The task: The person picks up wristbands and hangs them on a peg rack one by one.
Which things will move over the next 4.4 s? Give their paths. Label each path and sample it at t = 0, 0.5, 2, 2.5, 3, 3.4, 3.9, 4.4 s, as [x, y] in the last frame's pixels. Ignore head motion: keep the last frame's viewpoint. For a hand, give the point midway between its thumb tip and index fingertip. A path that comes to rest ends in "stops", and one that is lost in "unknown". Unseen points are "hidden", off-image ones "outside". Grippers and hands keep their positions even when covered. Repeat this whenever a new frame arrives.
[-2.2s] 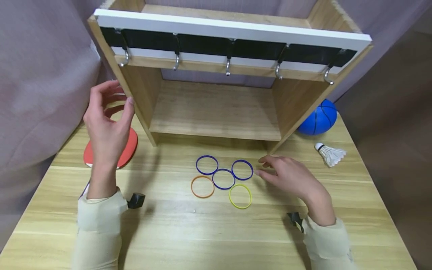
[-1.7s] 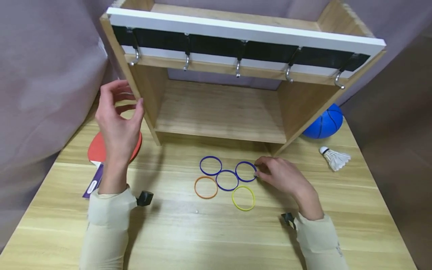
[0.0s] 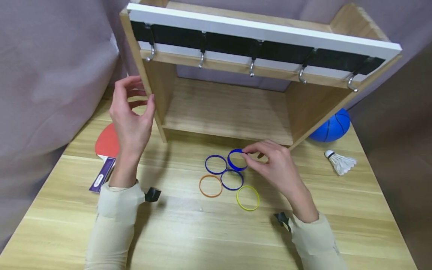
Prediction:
blue wristband: [238, 160] [164, 105] [153, 73] stops
right hand: [250, 155] [194, 98] [183, 77] [223, 113] [259, 182] [260, 189] stops

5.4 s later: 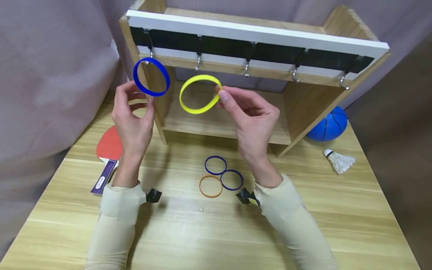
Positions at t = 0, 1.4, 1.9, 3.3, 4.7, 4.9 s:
yellow wristband: [200, 94] [197, 79] stops
blue wristband: [232, 180] [232, 180] [232, 180] [232, 180] [244, 86] [244, 85]
right hand: [231, 94] [251, 96] [254, 163] [250, 177] [275, 81] [275, 81]

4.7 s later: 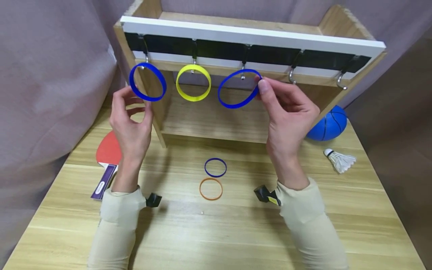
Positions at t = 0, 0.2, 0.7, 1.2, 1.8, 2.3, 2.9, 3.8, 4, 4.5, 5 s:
blue wristband: [215, 167] [215, 167] [215, 167] [215, 167] [215, 167] [215, 167] [216, 166] [220, 157] [237, 147] [293, 96] [286, 96]
right hand: [271, 83] [271, 82] [268, 85] [268, 85] [270, 115] [232, 166] [231, 165] [235, 149] [253, 137] [325, 82] [314, 83]

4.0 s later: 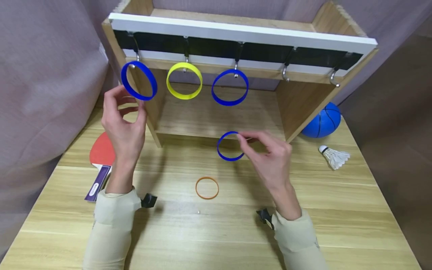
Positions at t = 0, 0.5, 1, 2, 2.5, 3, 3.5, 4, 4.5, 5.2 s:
blue wristband: [232, 146] [287, 94] [280, 94] stops
orange wristband: [207, 188] [207, 188] [207, 188] [207, 188] [207, 188] [206, 188] [206, 187] [206, 187] [220, 165] [335, 95]
right hand: [248, 136] [317, 80] [307, 80] [272, 123] [218, 178] [219, 180] [219, 179] [219, 179] [235, 156] [369, 85]

